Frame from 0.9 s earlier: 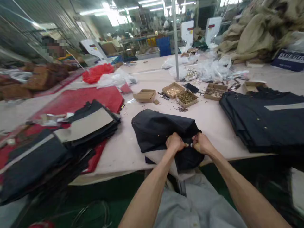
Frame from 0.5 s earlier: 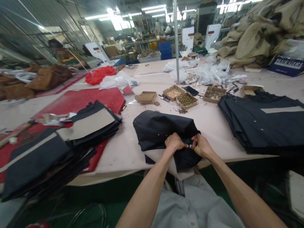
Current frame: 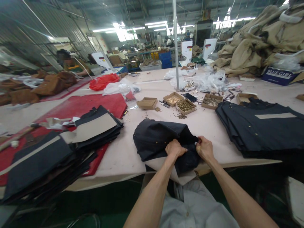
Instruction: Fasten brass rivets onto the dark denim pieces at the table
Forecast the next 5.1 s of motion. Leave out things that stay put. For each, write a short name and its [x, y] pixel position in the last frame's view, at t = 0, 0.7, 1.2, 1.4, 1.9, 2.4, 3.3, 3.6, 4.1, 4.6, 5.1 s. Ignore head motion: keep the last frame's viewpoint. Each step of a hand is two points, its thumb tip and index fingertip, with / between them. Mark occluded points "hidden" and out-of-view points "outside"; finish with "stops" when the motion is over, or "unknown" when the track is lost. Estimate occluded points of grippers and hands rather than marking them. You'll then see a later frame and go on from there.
dark denim bag with beige panel: [164, 147] [161, 146] [157, 148] [157, 150] [158, 147] [160, 150] [164, 157] [165, 157] [159, 151] stops
left hand: [187, 150]/[178, 145] [183, 151]/[185, 151] [179, 149]/[187, 146] [179, 152]/[185, 148] [178, 153]/[184, 149] [179, 156]/[185, 150] [183, 167]/[186, 160] [183, 165]/[186, 158] [180, 157]/[184, 153] stops
right hand: [199, 143]/[197, 138] [192, 149]/[188, 149] [196, 140]/[193, 139] [194, 120]/[193, 121] [185, 116]/[184, 117] [185, 118]/[185, 119] [183, 125]/[185, 127] [188, 126]/[191, 130] [191, 153]/[191, 152] [189, 152]/[187, 150] [189, 151]/[189, 151]

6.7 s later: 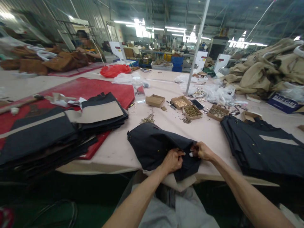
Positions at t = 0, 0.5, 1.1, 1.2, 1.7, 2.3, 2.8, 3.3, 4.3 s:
right hand: [195, 155]/[192, 153] [194, 157]/[192, 156] [195, 159]/[192, 159] [195, 160]/[192, 159] [195, 161]/[193, 160] [195, 159]/[192, 162] [194, 155]/[194, 155] [195, 155]/[193, 154] [193, 155]/[191, 153]

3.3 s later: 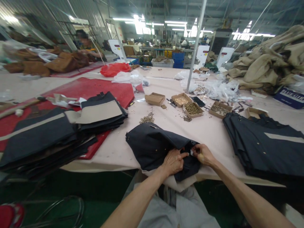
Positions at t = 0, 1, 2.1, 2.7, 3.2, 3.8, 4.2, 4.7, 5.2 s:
right hand: [195, 154]/[193, 153] [193, 154]/[191, 151] [193, 153]/[192, 152] [193, 154]/[190, 152] [194, 154]/[191, 154] [191, 153]/[190, 149] [190, 151]/[192, 149] [194, 156]/[189, 153] [192, 156]/[190, 154]

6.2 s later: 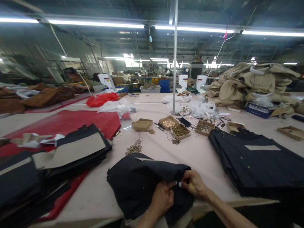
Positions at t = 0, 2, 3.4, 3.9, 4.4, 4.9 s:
dark denim bag with beige panel: [148, 187] hidden [154, 197] [154, 196] stops
right hand: [186, 184]/[184, 184] [167, 154]/[170, 152] [183, 193]/[182, 192] [184, 188]/[182, 187] [183, 190]/[177, 186] [184, 189]/[181, 187]

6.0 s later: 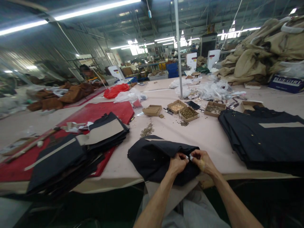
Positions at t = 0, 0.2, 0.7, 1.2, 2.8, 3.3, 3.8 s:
left hand: [187, 160]/[186, 158] [186, 158]/[185, 157] [187, 157]/[185, 157] [186, 156]/[184, 155] [187, 156]/[185, 155] [179, 155]/[179, 153] [178, 155]/[179, 158]
right hand: [194, 159]/[192, 159] [195, 159]/[193, 158] [197, 159]/[195, 157] [194, 159]/[192, 160] [188, 157]/[187, 156] [184, 160]/[182, 157] [187, 160]/[184, 157]

